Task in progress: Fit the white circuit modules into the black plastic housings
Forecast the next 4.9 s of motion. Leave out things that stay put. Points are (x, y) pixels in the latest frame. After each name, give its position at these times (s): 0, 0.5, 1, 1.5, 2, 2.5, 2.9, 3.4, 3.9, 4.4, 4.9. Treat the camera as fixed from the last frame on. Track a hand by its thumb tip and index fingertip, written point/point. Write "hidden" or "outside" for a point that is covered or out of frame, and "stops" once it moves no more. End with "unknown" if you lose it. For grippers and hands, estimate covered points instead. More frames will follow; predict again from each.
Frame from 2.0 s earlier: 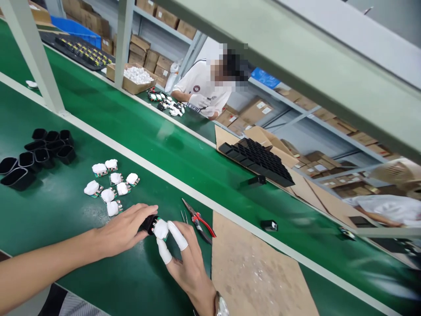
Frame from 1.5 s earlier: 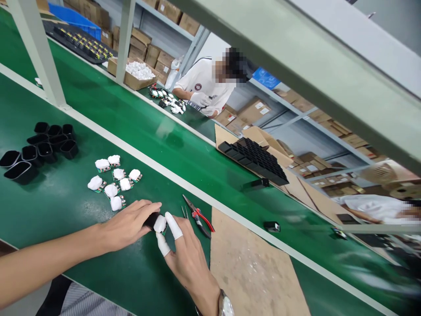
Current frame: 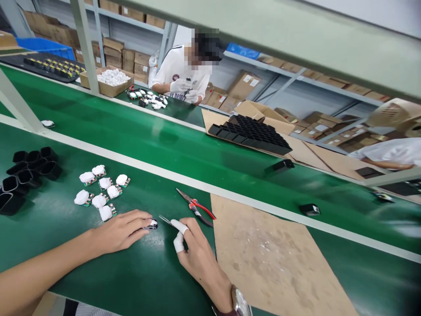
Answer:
black plastic housing: (149, 226) (134, 218) (132, 218) (130, 219) (129, 222) (133, 223) (144, 221) (181, 238) (152, 147) (168, 159) (168, 159)
white circuit module: (153, 224) (142, 217) (139, 216) (137, 218) (137, 221) (140, 220) (148, 219) (184, 237) (153, 145) (168, 155) (168, 155)
metal tweezers: (169, 222) (164, 224) (161, 223) (160, 224) (161, 225) (169, 224) (179, 221) (175, 218) (186, 211) (192, 211) (187, 217)
white circuit module: (47, 123) (47, 123) (47, 123) (47, 123) (47, 123) (47, 123) (47, 123) (47, 123) (108, 157) (153, 182) (146, 219)
left hand: (145, 231)/(153, 226) (144, 230)/(149, 210) (144, 230)/(150, 208) (144, 230)/(150, 208) (144, 230)/(150, 208) (143, 232)/(148, 212) (143, 230)/(149, 224) (149, 232)/(152, 237) (145, 151)/(144, 145) (142, 188)/(150, 175) (57, 171)/(46, 169)
right hand: (183, 234)/(171, 219) (175, 233)/(165, 228) (173, 229)/(164, 229) (171, 230)/(160, 231) (171, 230)/(162, 233) (163, 230)/(157, 218) (159, 232)/(156, 214) (186, 228)/(176, 225) (200, 232)/(187, 222) (193, 230)/(187, 217) (173, 233)/(172, 220)

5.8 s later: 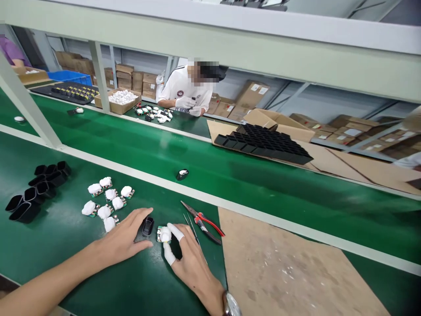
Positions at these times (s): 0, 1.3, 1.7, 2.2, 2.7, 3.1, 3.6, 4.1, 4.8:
metal tweezers: (194, 235) (194, 235) (194, 235) (194, 235) (194, 235) (187, 226) (164, 238) (160, 237) (176, 240)
black plastic housing: (145, 228) (138, 239) (141, 238) (145, 236) (142, 234) (139, 239) (134, 238) stops
white circuit module: (164, 234) (145, 241) (147, 239) (151, 238) (148, 233) (144, 237) (140, 238) stops
left hand: (148, 238)/(152, 210) (143, 242)/(155, 222) (147, 247)/(155, 220) (148, 245)/(156, 221) (147, 243)/(155, 221) (143, 246)/(153, 217) (143, 241)/(152, 217) stops
right hand: (170, 242)/(166, 224) (158, 250)/(151, 227) (163, 250)/(156, 236) (168, 253)/(162, 258) (151, 248)/(150, 239) (191, 240)/(187, 225) (178, 249)/(169, 251) (170, 245)/(162, 251) (156, 245)/(147, 232)

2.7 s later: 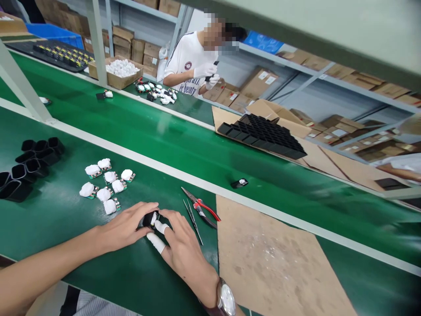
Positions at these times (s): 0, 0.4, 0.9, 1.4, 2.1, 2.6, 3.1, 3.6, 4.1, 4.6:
metal tweezers: (193, 221) (190, 211) (167, 224) (162, 222) (177, 225) (182, 225) (199, 214) (208, 219) (196, 220) (196, 220)
black plastic housing: (148, 219) (146, 225) (142, 224) (141, 220) (142, 220) (147, 222) (176, 234) (156, 143) (160, 155) (160, 155)
white circuit module: (155, 219) (151, 222) (148, 223) (149, 220) (148, 220) (153, 220) (179, 231) (157, 141) (161, 152) (161, 152)
white circuit module: (45, 100) (45, 100) (45, 100) (45, 100) (45, 100) (45, 100) (45, 100) (45, 100) (121, 135) (138, 152)
left hand: (149, 226)/(158, 205) (145, 228)/(156, 201) (145, 224)/(156, 201) (146, 223)/(156, 201) (146, 223)/(155, 203) (147, 223)/(154, 215) (157, 226)/(158, 228) (141, 140)/(139, 136) (127, 139)/(125, 134) (75, 144)/(74, 140)
right hand: (155, 231)/(154, 222) (192, 223)/(189, 210) (181, 232)/(172, 233) (174, 228)/(165, 234) (159, 228)/(151, 216) (161, 231)/(158, 214) (199, 229)/(187, 216) (202, 232)/(191, 220) unknown

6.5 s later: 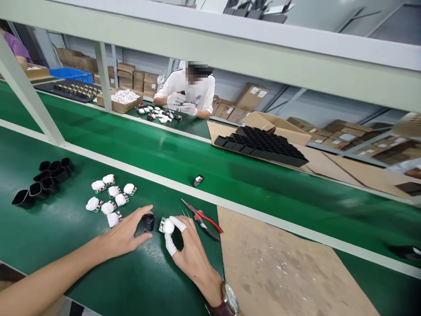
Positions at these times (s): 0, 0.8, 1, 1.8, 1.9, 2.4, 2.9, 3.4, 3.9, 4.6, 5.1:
metal tweezers: (187, 215) (187, 215) (187, 215) (187, 215) (187, 215) (187, 215) (184, 224) (165, 238) (164, 237) (167, 240) (178, 227)
black plastic housing: (146, 224) (143, 232) (145, 231) (146, 234) (146, 235) (144, 239) (146, 237) (146, 238) (146, 239) (146, 239) (153, 237)
white circuit module: (167, 226) (149, 235) (151, 233) (153, 233) (152, 233) (148, 236) (149, 235) (149, 236) (149, 236) (151, 237) (156, 236)
left hand: (148, 235)/(152, 207) (151, 242)/(154, 223) (150, 238)/(155, 222) (150, 241)/(159, 226) (151, 243)/(160, 227) (151, 245)/(161, 231) (148, 243)/(155, 231) (151, 245)/(156, 233) (151, 245)/(156, 233) (150, 244)/(155, 232) (149, 245)/(157, 239)
right hand: (172, 233)/(168, 217) (161, 246)/(158, 225) (162, 245)/(159, 224) (160, 246)/(158, 222) (159, 248)/(157, 228) (154, 247)/(151, 236) (184, 235)/(185, 219) (183, 252)/(176, 258) (179, 249)/(171, 253) (183, 251)/(173, 247) (188, 234)/(181, 223)

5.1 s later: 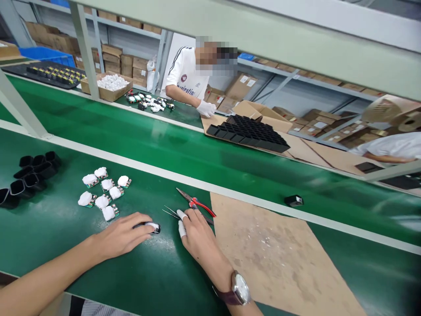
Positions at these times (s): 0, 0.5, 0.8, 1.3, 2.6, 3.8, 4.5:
metal tweezers: (175, 215) (173, 209) (177, 205) (182, 216) stops
black plastic housing: (151, 227) (148, 194) (123, 147) (231, 180) stops
white circuit module: (154, 226) (149, 190) (124, 144) (234, 178) stops
black plastic housing: (5, 198) (5, 198) (5, 198) (5, 198) (140, 212) (135, 229) (136, 227)
white circuit module: (109, 212) (109, 212) (109, 212) (109, 212) (156, 220) (143, 231) (141, 230)
left hand: (148, 234)/(155, 229) (146, 189)/(142, 188) (130, 149)/(128, 145) (24, 178)/(9, 172) (143, 223)/(148, 196) (148, 235)/(142, 219) (149, 232)/(143, 220)
right hand: (185, 221)/(178, 210) (190, 221)/(179, 210) (197, 221)/(183, 211) (168, 228)/(158, 221) (165, 226)/(159, 216) (154, 239)/(147, 224) (151, 237)/(142, 222)

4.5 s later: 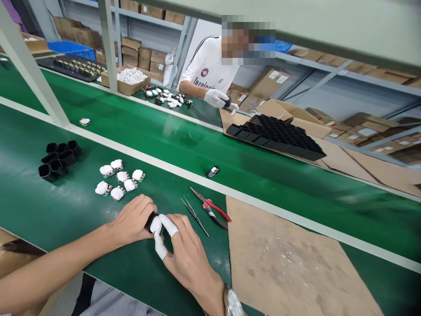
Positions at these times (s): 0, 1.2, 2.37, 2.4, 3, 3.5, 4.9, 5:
metal tweezers: (195, 216) (195, 216) (193, 206) stops
black plastic housing: (151, 221) (150, 220) (189, 212) (190, 205) (222, 166) stops
white circuit module: (156, 225) (158, 220) (187, 205) (188, 199) (224, 163) stops
white circuit module: (85, 121) (85, 121) (85, 121) (85, 121) (142, 139) (167, 223) (197, 225) (202, 224)
black plastic housing: hidden hidden (49, 175) (49, 175) (49, 175) (49, 175) (161, 214) (162, 213)
left hand: (162, 228)/(156, 214) (153, 226)/(162, 209) (165, 203)/(159, 202) (165, 197)/(160, 196) (153, 139)/(150, 132) (159, 225)/(170, 201) (161, 222)/(171, 206) (163, 222)/(172, 203)
right hand: (165, 233)/(157, 217) (167, 231)/(158, 222) (205, 220)/(195, 211) (207, 221)/(196, 211) (212, 223)/(203, 209) (209, 223)/(198, 213) (189, 224)/(186, 212) (192, 224)/(190, 211)

